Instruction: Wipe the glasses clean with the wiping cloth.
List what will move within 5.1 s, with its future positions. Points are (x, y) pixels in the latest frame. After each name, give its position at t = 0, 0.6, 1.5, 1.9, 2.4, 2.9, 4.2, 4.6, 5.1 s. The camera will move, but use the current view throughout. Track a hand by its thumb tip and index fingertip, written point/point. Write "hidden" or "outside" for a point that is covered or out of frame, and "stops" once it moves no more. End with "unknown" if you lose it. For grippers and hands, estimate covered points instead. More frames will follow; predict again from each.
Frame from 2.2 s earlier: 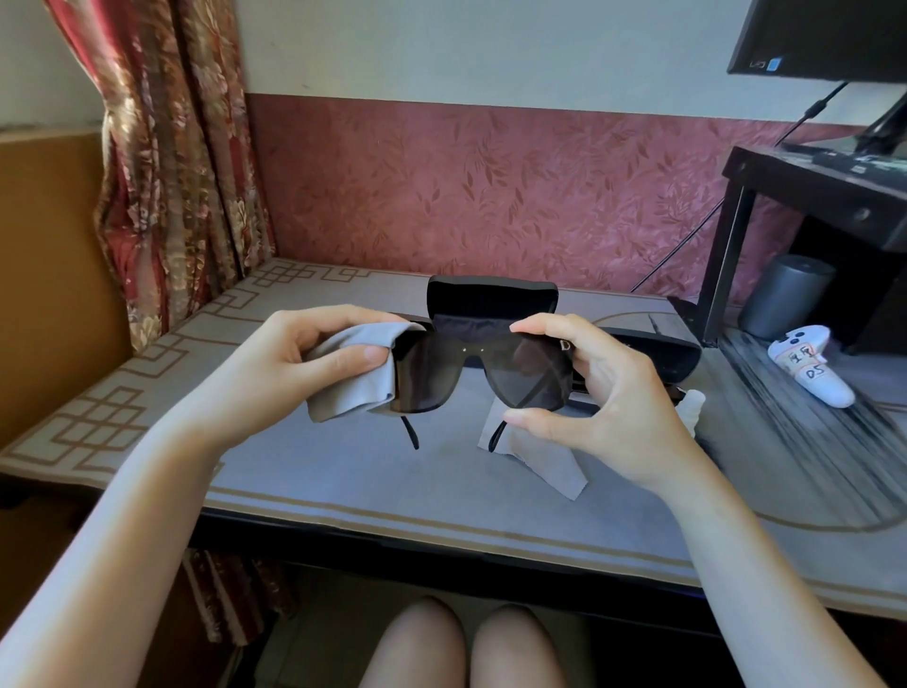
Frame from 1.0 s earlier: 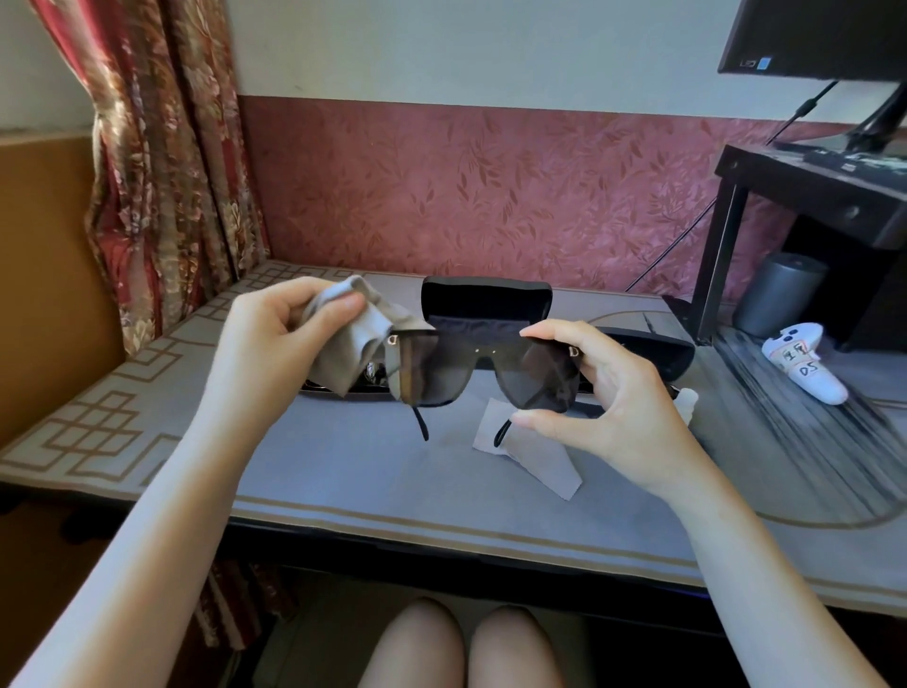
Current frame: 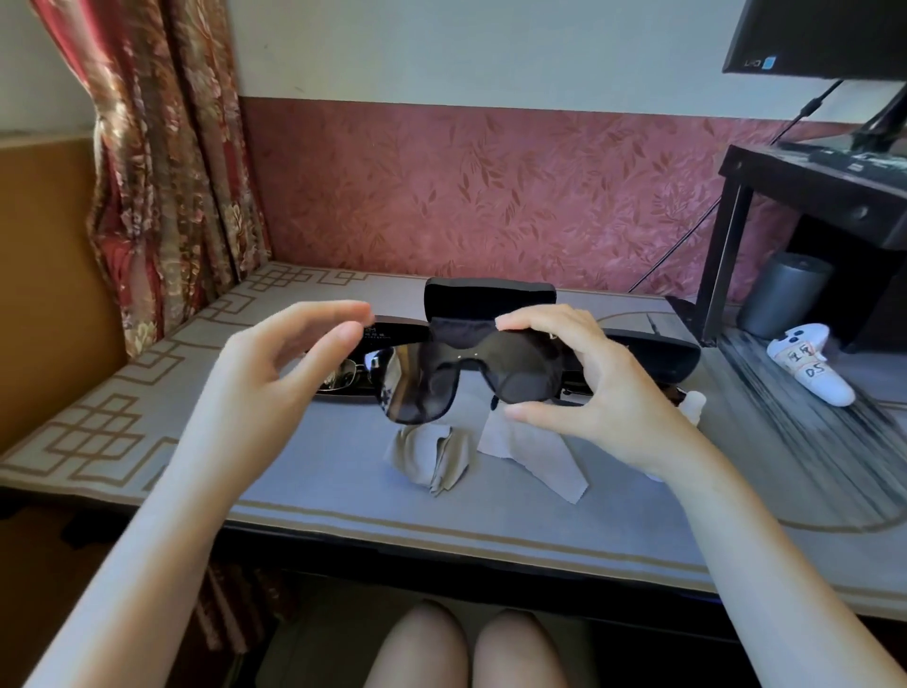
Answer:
large black sunglasses: (471, 370) (422, 359) (442, 392) (419, 387) (396, 369) (413, 376) (433, 400) (433, 409) (439, 411)
pale lavender wiping cloth: (536, 451) (536, 451) (509, 417) (465, 392) (423, 439) (453, 438) (462, 454) (468, 457) (475, 465)
left hand: (357, 326)/(376, 307) (405, 347)/(414, 359) (427, 395)/(439, 396) (409, 391)/(426, 380) (411, 388)/(417, 381) (429, 399)/(436, 398) (430, 426)/(447, 414) (443, 421)/(473, 420) (443, 437)/(468, 419)
right hand: (501, 411)/(494, 331) (465, 373)/(442, 266) (541, 383)/(527, 384) (481, 369)/(458, 374) (444, 396)/(430, 376) (418, 432)/(420, 425) (443, 429)/(428, 462) (428, 436)/(440, 462) (432, 494)/(450, 463)

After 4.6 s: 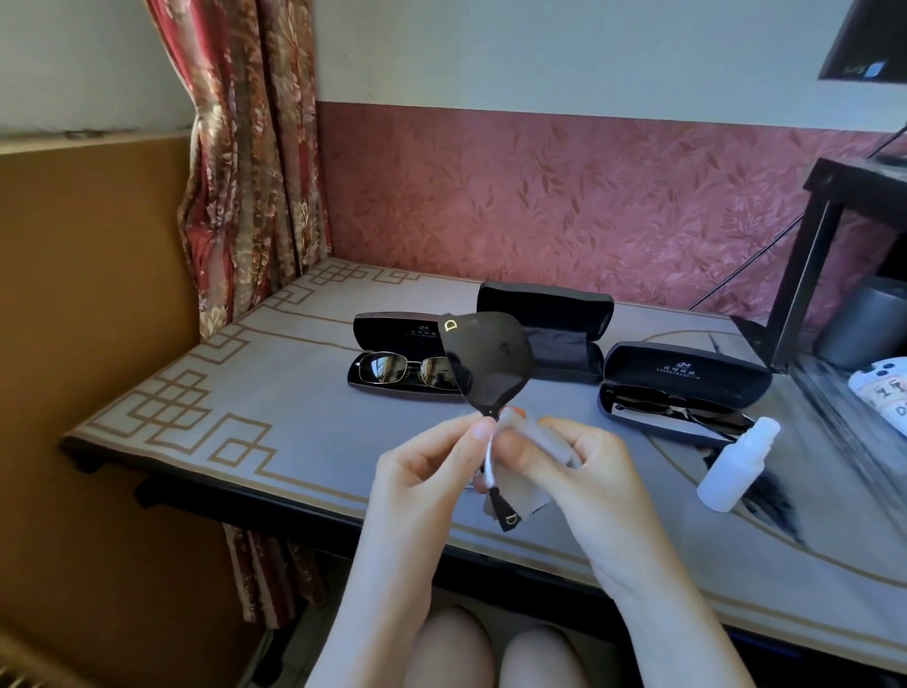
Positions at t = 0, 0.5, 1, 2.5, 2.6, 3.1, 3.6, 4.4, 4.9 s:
large black sunglasses: (490, 409) (496, 411) (486, 415) (519, 418) (515, 418) (526, 420) (536, 422) (499, 402) (510, 418)
pale lavender wiping cloth: (527, 458) (535, 467) (530, 467) (541, 471) (543, 473) (550, 470) (561, 447) (556, 477) (553, 474)
left hand: (500, 421)/(529, 424) (499, 437)/(524, 422) (486, 432)/(510, 422) (516, 436)/(541, 426) (516, 428)/(540, 424) (530, 434)/(551, 426) (533, 440)/(572, 454) (498, 420)/(535, 399) (520, 433)/(546, 421)
right hand: (485, 434)/(491, 463) (485, 493)/(503, 465) (496, 460)/(500, 438) (502, 471)/(503, 458) (517, 452)/(507, 461) (512, 476)/(513, 459) (510, 417)/(539, 485) (513, 501)/(508, 453) (513, 430)/(507, 437)

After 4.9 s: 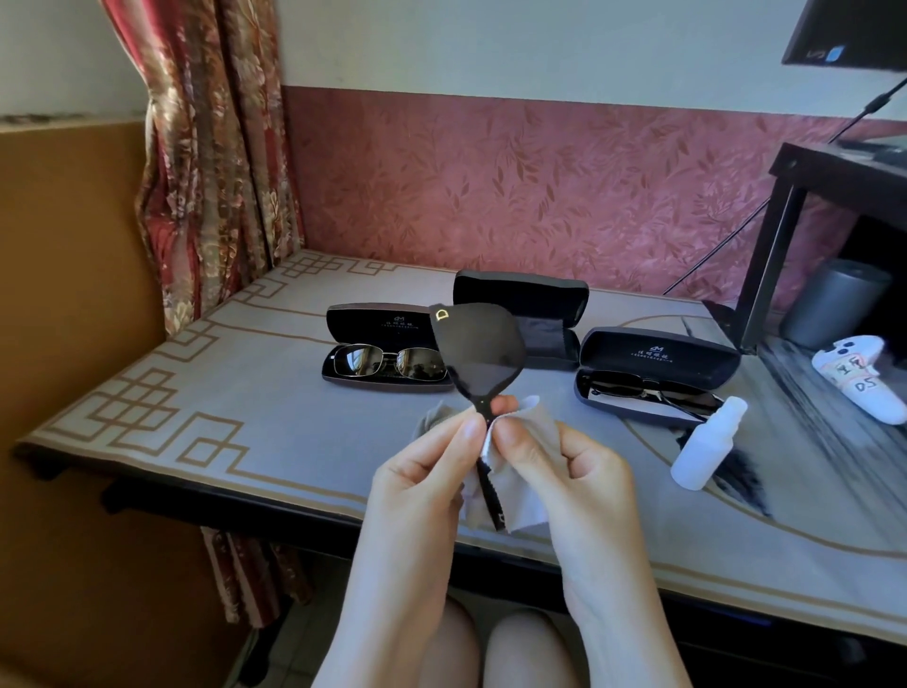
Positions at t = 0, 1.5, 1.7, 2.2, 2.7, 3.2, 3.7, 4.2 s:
large black sunglasses: (483, 406) (470, 399) (484, 402) (474, 410) (466, 398) (463, 404) (466, 410) (458, 405)
left hand: (494, 421)/(520, 408) (468, 417)/(509, 398) (483, 423)/(520, 404) (471, 421)/(508, 405) (463, 412)/(501, 393) (458, 415)/(502, 402) (462, 421)/(499, 404) (452, 414)/(490, 398)
right hand: (486, 417)/(481, 425) (487, 506)/(483, 436) (464, 498)/(484, 448) (530, 406)/(489, 449) (474, 511)/(483, 443) (499, 469)/(481, 450) (506, 455)/(488, 459) (479, 509)/(479, 441)

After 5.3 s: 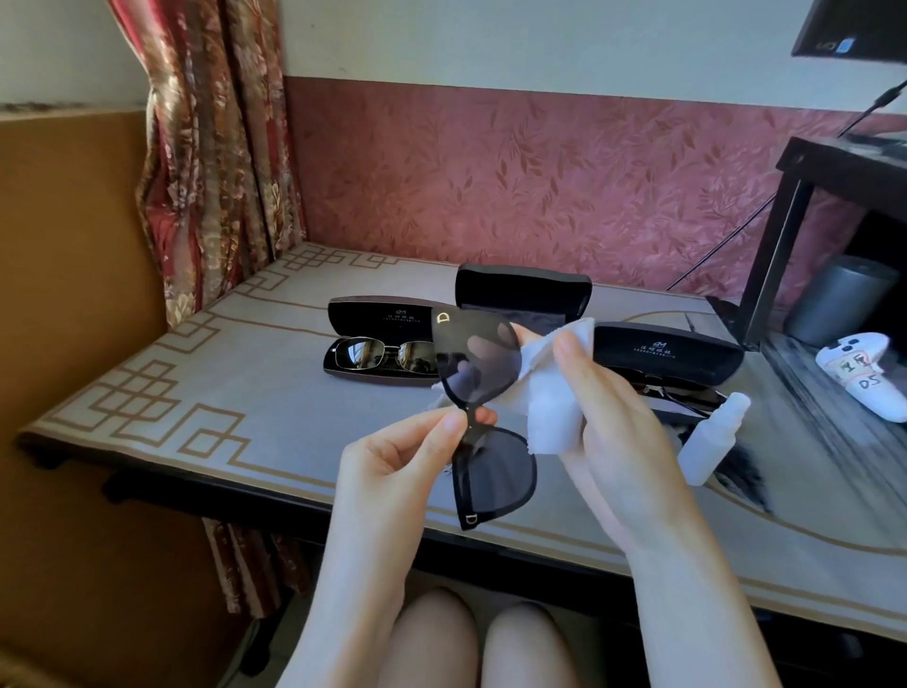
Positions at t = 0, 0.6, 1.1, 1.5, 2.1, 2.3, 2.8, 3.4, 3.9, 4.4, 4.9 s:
large black sunglasses: (479, 417) (487, 421) (494, 425) (495, 423) (498, 419) (506, 428) (506, 430) (489, 421) (487, 424) (494, 424) (496, 429)
pale lavender wiping cloth: (550, 387) (540, 378) (515, 376) (527, 384) (536, 387) (538, 384) (539, 382) (540, 394) (547, 380) (507, 361) (505, 369)
left hand: (465, 413)/(499, 414) (475, 415)/(508, 418) (482, 420)/(511, 413) (486, 420)/(514, 418) (465, 383)/(479, 367) (465, 382)/(480, 367) (469, 388)/(471, 355) (450, 371)/(442, 344) (451, 375)/(443, 345) (456, 373)/(448, 347) (465, 375)/(461, 346)
right hand: (563, 340)/(495, 361) (526, 358)/(479, 366) (486, 383)/(496, 374) (506, 391)/(499, 410) (514, 393)/(506, 429) (521, 390)/(517, 406) (516, 398)/(529, 383) (579, 364)/(538, 364) (564, 342)/(550, 341) (507, 369)/(506, 344) (496, 378)/(506, 351)

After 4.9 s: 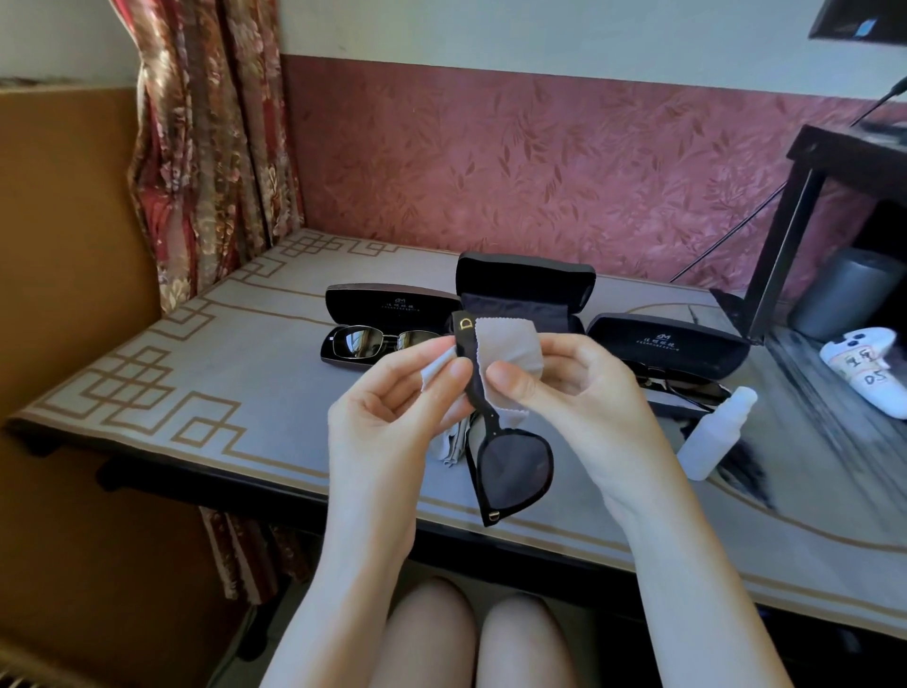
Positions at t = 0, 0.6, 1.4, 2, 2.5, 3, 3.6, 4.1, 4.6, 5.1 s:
large black sunglasses: (497, 421) (498, 406) (501, 416) (498, 408) (497, 425) (491, 429) (492, 439) (483, 404) stops
pale lavender wiping cloth: (507, 360) (532, 357) (513, 376) (533, 364) (514, 360) (515, 361) (510, 344) (532, 365) (537, 371) (504, 413)
left hand: (466, 366)/(462, 335) (434, 372)/(450, 351) (494, 403)/(523, 411) (489, 410)/(515, 410) (487, 409)/(514, 414) (488, 407)/(509, 413) (482, 410)/(509, 421) (478, 401)/(509, 399) (481, 408)/(507, 406) (465, 412)/(480, 398)
right hand: (498, 369)/(509, 342) (519, 368)/(504, 364) (472, 381)/(494, 359) (516, 356)/(517, 348) (476, 357)/(512, 367) (479, 348)/(501, 363) (489, 308)/(502, 355) (531, 342)/(510, 328) (552, 340)/(533, 346) (501, 404)/(493, 379)

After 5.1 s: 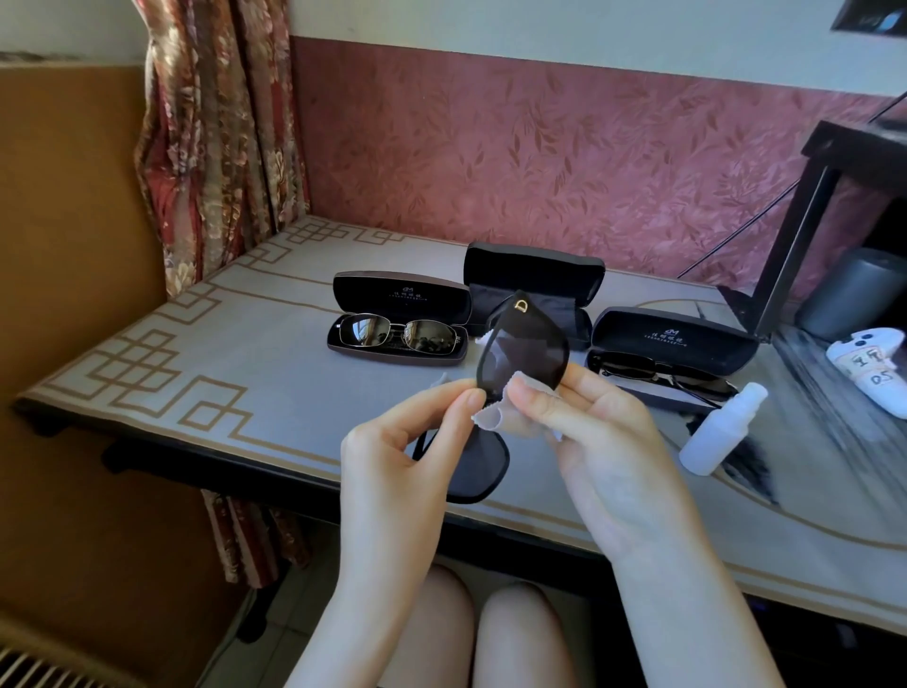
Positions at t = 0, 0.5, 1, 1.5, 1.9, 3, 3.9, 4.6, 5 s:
large black sunglasses: (497, 399) (497, 396) (461, 369) (459, 365) (456, 362) (463, 358) (464, 392) (489, 387) (492, 375)
pale lavender wiping cloth: (516, 403) (556, 398) (554, 440) (559, 420) (554, 388) (523, 324) (472, 316) (510, 335) (525, 358)
left hand: (477, 401)/(494, 387) (483, 387)/(511, 408) (444, 358)/(466, 358) (440, 355)/(466, 358) (438, 347)/(466, 353) (445, 349)/(474, 357) (468, 353)/(464, 347) (484, 361)/(495, 358) (475, 375)/(501, 353)
right hand: (514, 393)/(505, 369) (568, 369)/(544, 391) (548, 415)/(545, 406) (571, 384)/(584, 395) (569, 326)/(568, 351) (554, 287)/(517, 278) (500, 345)/(451, 335) (496, 337)/(493, 350) (499, 357)/(480, 350)

